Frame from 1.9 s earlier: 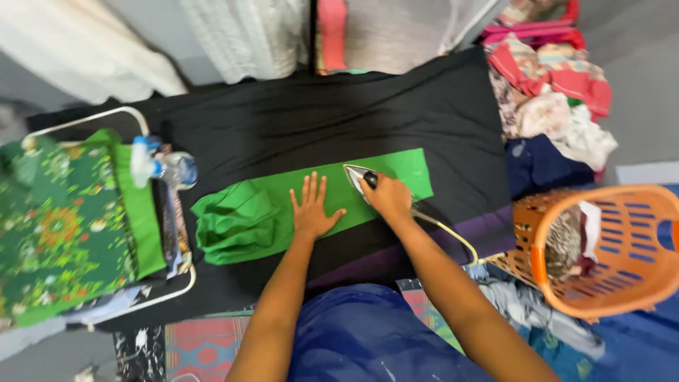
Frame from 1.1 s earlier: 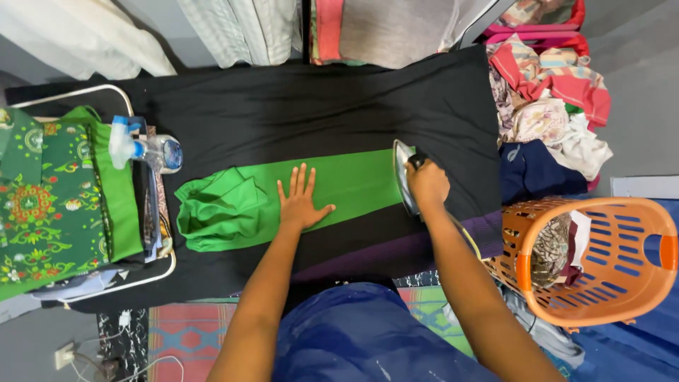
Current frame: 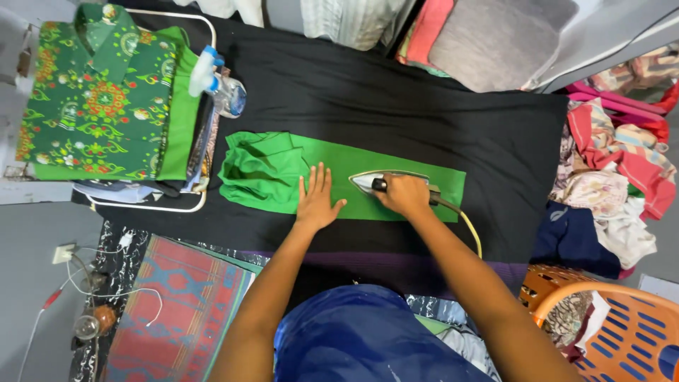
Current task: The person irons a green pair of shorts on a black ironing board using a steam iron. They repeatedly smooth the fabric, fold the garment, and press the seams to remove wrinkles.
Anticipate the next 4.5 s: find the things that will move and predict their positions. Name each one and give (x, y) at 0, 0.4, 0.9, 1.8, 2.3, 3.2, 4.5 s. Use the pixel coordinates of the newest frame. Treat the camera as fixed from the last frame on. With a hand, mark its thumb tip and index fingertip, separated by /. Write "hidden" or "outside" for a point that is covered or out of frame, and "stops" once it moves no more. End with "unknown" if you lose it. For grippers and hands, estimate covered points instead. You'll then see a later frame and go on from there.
steam iron: (388, 184) (353, 163) (320, 137) (306, 133) (309, 132) (326, 186) (291, 194)
green pants: (335, 177) (335, 177) (335, 172) (335, 169) (341, 170) (325, 163) (337, 173)
left hand: (346, 199)/(329, 171) (291, 144)/(278, 123) (284, 128)/(280, 130) (256, 125)/(254, 126) (256, 124)/(256, 126) (260, 155)/(256, 152) (240, 188)/(226, 185)
right hand: (378, 191)/(389, 185) (339, 173)/(351, 167) (304, 145)/(317, 141) (288, 138)/(302, 134) (289, 139)/(302, 135) (310, 207)/(323, 198) (270, 209)/(282, 200)

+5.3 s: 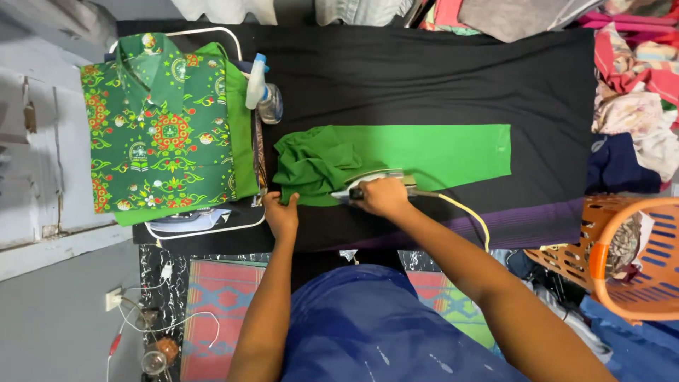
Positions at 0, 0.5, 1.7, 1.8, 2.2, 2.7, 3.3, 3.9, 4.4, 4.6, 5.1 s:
steam iron: (371, 186) (432, 177) (575, 187) (600, 166) (623, 163) (584, 183) (577, 167) stops
green pants: (386, 159) (385, 164) (369, 168) (369, 168) (369, 168) (369, 168) (369, 168) (369, 168) (369, 168) (369, 162) (373, 177)
left hand: (295, 195)/(277, 194) (297, 200)/(275, 194) (297, 196)/(278, 203) (297, 195)/(280, 206) (296, 207)/(283, 215) (289, 208)/(279, 214) (282, 201)/(253, 203) (293, 187)/(281, 167) (317, 205)/(321, 182) (303, 204)/(316, 180) (289, 195)/(294, 194)
right hand: (358, 203)/(365, 192) (417, 174)/(432, 177) (580, 164)/(568, 183) (608, 155)/(593, 176) (613, 170)/(586, 178) (582, 201)/(573, 192) (477, 195)/(482, 182) (473, 195)/(471, 178) (487, 182)/(482, 173) (487, 178)/(486, 174) (533, 182)/(532, 180)

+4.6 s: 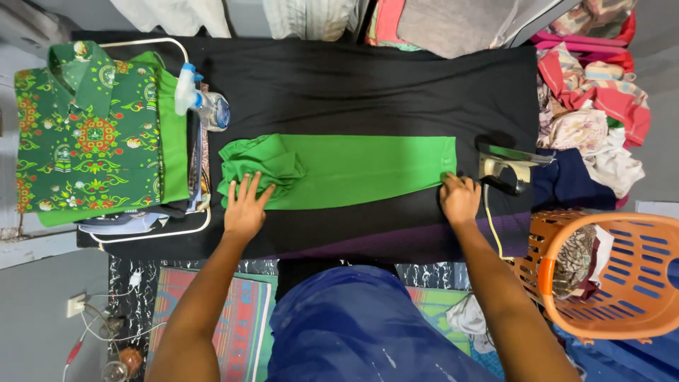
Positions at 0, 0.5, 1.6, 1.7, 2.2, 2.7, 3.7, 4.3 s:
steam iron: (507, 169) (507, 169) (507, 169) (507, 169) (507, 169) (523, 172) (457, 177) (462, 166)
green pants: (337, 170) (335, 184) (342, 193) (340, 193) (346, 193) stops
left hand: (261, 211)/(273, 187) (239, 200)/(244, 199) (271, 168)/(267, 167) (269, 167)/(264, 166) (353, 208)/(330, 174) (371, 202)/(346, 168) (392, 193)/(368, 160) (390, 193)/(368, 160)
right hand: (444, 183)/(443, 180) (478, 185)/(475, 184) (456, 160)/(468, 156) (456, 163)/(469, 158) (458, 189)/(471, 180) (515, 180)/(520, 187) (445, 166)/(461, 168) (452, 153)/(467, 155)

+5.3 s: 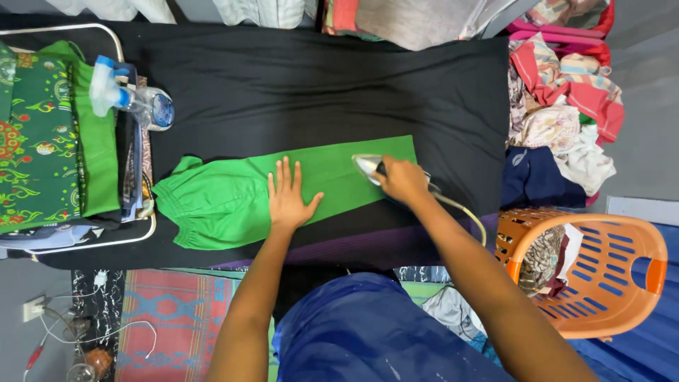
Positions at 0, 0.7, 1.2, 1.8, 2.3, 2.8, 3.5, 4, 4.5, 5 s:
steam iron: (386, 174) (360, 166) (342, 173) (326, 187) (303, 183) (280, 172) (249, 152) (243, 148) (285, 167) (301, 168)
left hand: (323, 195)/(297, 163) (313, 199)/(287, 166) (306, 204)/(271, 172) (291, 207)/(253, 181) (285, 213)/(248, 188) (259, 191)/(234, 163) (254, 191)/(224, 152) stops
right hand: (374, 174)/(386, 169) (350, 160)/(364, 155) (334, 171)/(344, 165) (319, 191)/(326, 181) (292, 183)/(301, 173) (275, 174)/(284, 165) (251, 166)/(261, 153) (245, 161)/(253, 148) (292, 175)/(304, 167) (304, 171)/(318, 167)

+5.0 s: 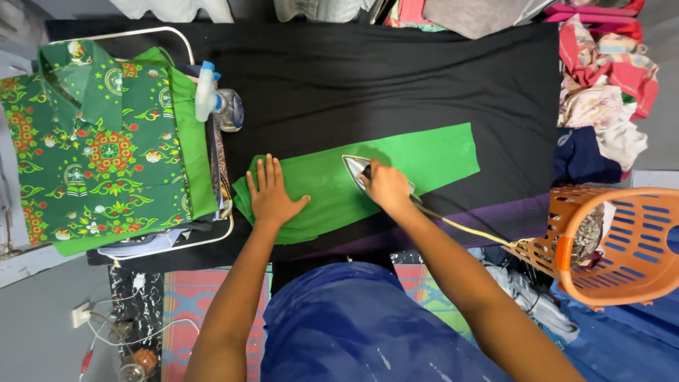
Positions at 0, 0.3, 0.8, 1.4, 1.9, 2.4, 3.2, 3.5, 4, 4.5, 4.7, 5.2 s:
steam iron: (371, 178) (387, 158) (430, 164) (446, 174) (439, 191) (418, 205) (373, 208) (364, 207) (345, 218) (358, 201) (374, 191) (408, 171)
left hand: (307, 201)/(277, 159) (343, 195)/(340, 154) (368, 201)/(351, 158) (365, 210)/(345, 162) (336, 230)/(298, 217) (334, 235)/(290, 227) (317, 237)/(281, 233) (307, 241)/(278, 234) (294, 235)/(273, 237) (291, 231)/(270, 228) (332, 212)/(322, 191) (355, 213)/(341, 175)
right hand: (360, 178)/(372, 174) (378, 155)/(391, 154) (432, 147)/(445, 149) (442, 161)/(457, 160) (425, 203)/(435, 193) (405, 221)/(411, 208) (354, 221)/(360, 212) (345, 220)/(352, 207) (336, 244)/(341, 231) (343, 220)/(350, 208) (359, 196)/(371, 187) (395, 162)/(409, 160)

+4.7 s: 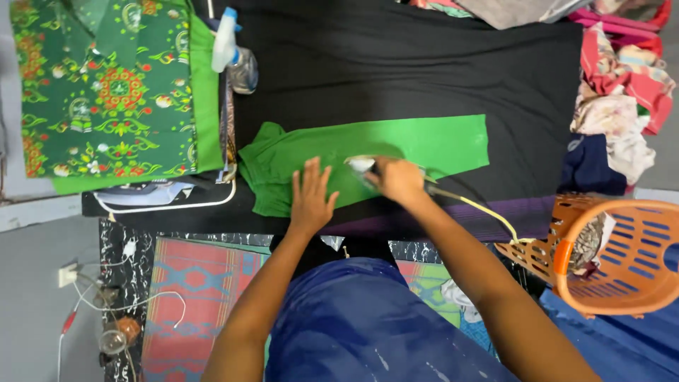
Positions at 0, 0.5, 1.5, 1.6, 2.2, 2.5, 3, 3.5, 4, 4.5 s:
steam iron: (382, 173) (430, 154) (492, 150) (497, 161) (510, 159) (511, 168) (565, 151) (559, 170) (562, 177) (589, 179)
left hand: (337, 191)/(328, 167) (360, 195)/(348, 155) (408, 175)/(392, 140) (408, 175)/(392, 140) (406, 177)/(390, 143) (405, 176)/(388, 143) (386, 200)/(368, 174) (272, 202)/(265, 198) (260, 191)/(246, 192) (331, 164)/(318, 148)
right hand: (366, 177)/(378, 169) (406, 145)/(420, 144) (467, 135)/(479, 138) (469, 147)/(481, 151) (486, 142)/(498, 145) (487, 151)/(499, 154) (571, 141)/(571, 150) (542, 174)/(554, 175) (536, 183)/(568, 191) (346, 217)/(361, 172)

